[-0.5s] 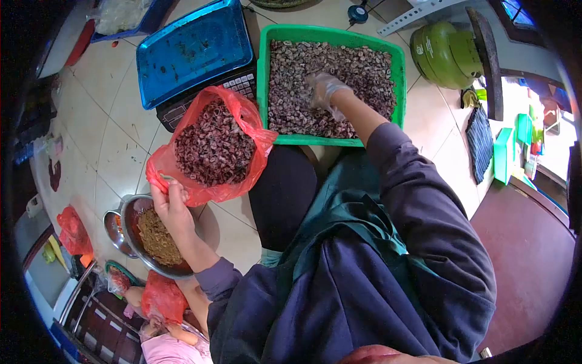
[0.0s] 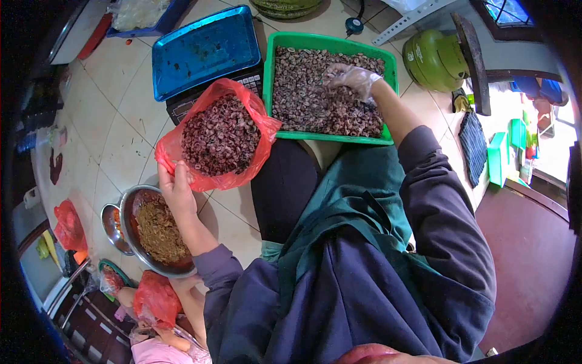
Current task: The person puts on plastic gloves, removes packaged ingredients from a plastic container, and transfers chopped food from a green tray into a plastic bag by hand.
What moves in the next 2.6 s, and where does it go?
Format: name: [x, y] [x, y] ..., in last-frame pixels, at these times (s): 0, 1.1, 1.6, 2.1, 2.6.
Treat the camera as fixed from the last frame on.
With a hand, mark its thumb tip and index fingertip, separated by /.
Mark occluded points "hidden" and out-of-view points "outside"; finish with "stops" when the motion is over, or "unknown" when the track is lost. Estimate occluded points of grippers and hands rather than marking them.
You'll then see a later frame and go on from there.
red plastic bag of chopped food: [218, 136] [219, 131] [219, 132] [215, 139] [212, 153]
handful of chopped food: hidden hidden hidden [321, 66] [191, 146]
right hand: [335, 91]/[323, 77] [301, 61]/[303, 48] [303, 109]/[299, 87] [322, 83]/[309, 72] [204, 158]/[187, 142]

